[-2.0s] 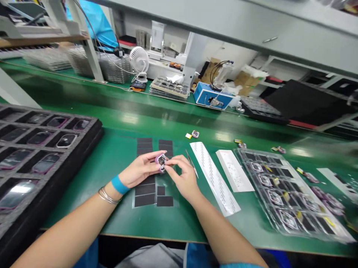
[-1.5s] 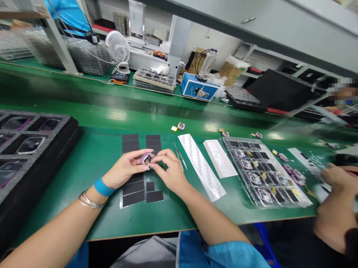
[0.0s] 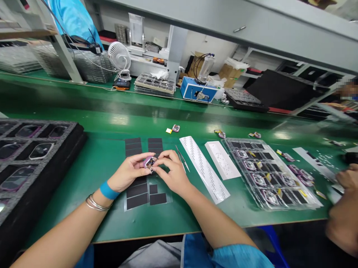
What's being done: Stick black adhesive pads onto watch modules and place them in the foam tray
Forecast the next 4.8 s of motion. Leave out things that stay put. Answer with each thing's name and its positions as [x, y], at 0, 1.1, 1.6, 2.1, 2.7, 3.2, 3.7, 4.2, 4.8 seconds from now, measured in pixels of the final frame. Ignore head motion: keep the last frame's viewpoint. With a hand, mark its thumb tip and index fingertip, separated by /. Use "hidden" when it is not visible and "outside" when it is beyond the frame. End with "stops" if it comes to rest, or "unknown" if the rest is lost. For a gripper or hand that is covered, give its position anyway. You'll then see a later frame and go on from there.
purple watch module with battery: [150, 163] [152, 165] [152, 166] [149, 162] [150, 165] [154, 173] [146, 176] [146, 179] [146, 173]
small black adhesive pad: [156, 189] [156, 189] [156, 189] [156, 189] [156, 189] [156, 189] [155, 189] [155, 189] [149, 172]
left hand: [152, 171]/[155, 154] [154, 174]/[152, 157] [155, 175]/[151, 160] [150, 168]/[150, 153] [150, 168]/[154, 157] [157, 171]/[159, 165] [151, 171]/[154, 168] [151, 173]/[155, 170] [154, 167]/[153, 165]
right hand: [154, 167]/[153, 168] [158, 162]/[156, 160] [158, 163]/[154, 165] [155, 170]/[156, 155] [164, 170]/[163, 162] [158, 164]/[151, 160] [158, 185]/[155, 185] [157, 186]/[155, 189] [151, 172]/[155, 171]

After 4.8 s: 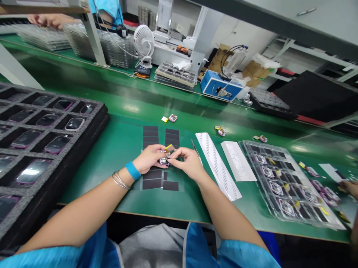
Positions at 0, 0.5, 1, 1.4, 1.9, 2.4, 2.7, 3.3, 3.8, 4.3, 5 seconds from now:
purple watch module with battery: [164, 159] [166, 160] [164, 161] [166, 161] [168, 158] [170, 154] [169, 153] outside hidden hidden hidden
purple watch module with battery: [173, 118] [173, 118] [173, 118] [173, 118] [173, 118] [173, 118] [173, 118] [173, 118] [173, 118] [173, 127] [173, 139]
left hand: [173, 154]/[171, 152] [174, 155]/[171, 154] [174, 156]/[170, 156] [173, 156]/[173, 154] [172, 158]/[175, 151] [174, 156]/[176, 148] [175, 156]/[176, 147] outside [75, 103]/[64, 102] [159, 112]/[152, 109] [169, 137]/[175, 133]
right hand: [170, 158]/[174, 158] [170, 158]/[175, 156] [168, 161]/[172, 157] [172, 153]/[174, 146] [172, 154]/[169, 153] [169, 159]/[170, 144] [167, 160]/[169, 143] [177, 151]/[177, 145] [184, 144]/[181, 142] [191, 144]/[185, 141] [194, 142]/[192, 139]

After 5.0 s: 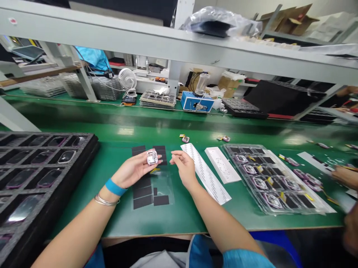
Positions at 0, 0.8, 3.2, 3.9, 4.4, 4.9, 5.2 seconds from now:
purple watch module with battery: [152, 156] [156, 166] [150, 159] [149, 155] [153, 160] [160, 170] [157, 172]
left hand: [149, 155]/[156, 150] [157, 171]/[160, 156] unknown
right hand: [172, 155]/[171, 153] [159, 169]/[159, 168] [155, 163]/[155, 165] [157, 170]/[157, 162] [168, 168]/[161, 160] [162, 162]/[158, 159] [159, 163]/[156, 158]

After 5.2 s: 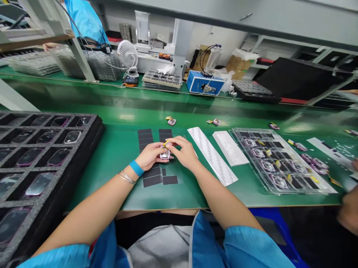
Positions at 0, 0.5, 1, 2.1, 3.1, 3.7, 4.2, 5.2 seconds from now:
purple watch module with battery: [165, 154] [161, 153] [161, 153] [162, 154] [165, 152] [163, 149] [165, 148] [130, 175]
small black adhesive pad: [164, 172] [164, 172] [164, 170] [164, 152] hidden hidden hidden hidden
left hand: [169, 149]/[170, 146] [163, 148]/[164, 147] [164, 149]/[165, 147] [167, 148]/[166, 146] [168, 152]/[169, 147] [164, 147]/[167, 142] [170, 147]/[171, 142] [134, 179]/[128, 159]
right hand: [168, 144]/[166, 139] [167, 169]/[164, 169] [165, 167]/[165, 170] [163, 151]/[168, 151] [169, 144]/[168, 145] [165, 151]/[162, 152] [163, 154]/[163, 140] [174, 141]/[175, 136]

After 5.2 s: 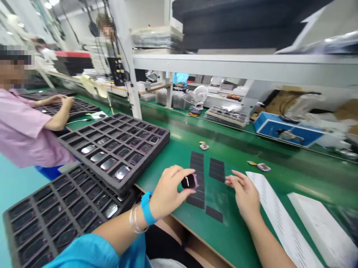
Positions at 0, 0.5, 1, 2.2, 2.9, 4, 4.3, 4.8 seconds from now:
purple watch module with battery: [204, 147] [204, 147] [204, 147] [221, 182] [217, 179] [218, 174] stops
right hand: [230, 174]/[230, 171] [229, 176]/[228, 172] [235, 176]/[232, 171] [226, 180]/[226, 175] [224, 183]/[223, 182] [322, 198]/[320, 197] [225, 181]/[226, 179] [301, 191]/[296, 191]

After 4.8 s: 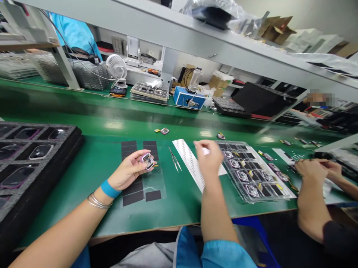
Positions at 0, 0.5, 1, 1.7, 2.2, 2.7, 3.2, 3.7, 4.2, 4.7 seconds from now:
purple watch module with battery: [148, 161] [149, 161] [149, 160] [152, 166] [154, 169] [151, 149] [150, 150] [152, 150] [148, 166] [148, 166]
small black adhesive pad: hidden hidden hidden hidden hidden [157, 156] [157, 156] [161, 152] [151, 164] hidden
left hand: [148, 164]/[149, 152] [149, 168]/[149, 153] [150, 167]/[150, 153] [152, 166]/[155, 158] [156, 166]/[159, 163] [150, 144]/[152, 143] [149, 145]/[152, 144] [153, 147]/[154, 145] [154, 159]/[156, 157] [153, 159]/[156, 158]
right hand: [198, 147]/[196, 148] [152, 162]/[152, 162] [155, 163]/[151, 164] [160, 163]/[156, 160] [155, 161]/[151, 159] [159, 155]/[156, 155] [158, 155]/[156, 156] [164, 152]/[165, 153] [151, 165]/[154, 164] [150, 165]/[154, 163]

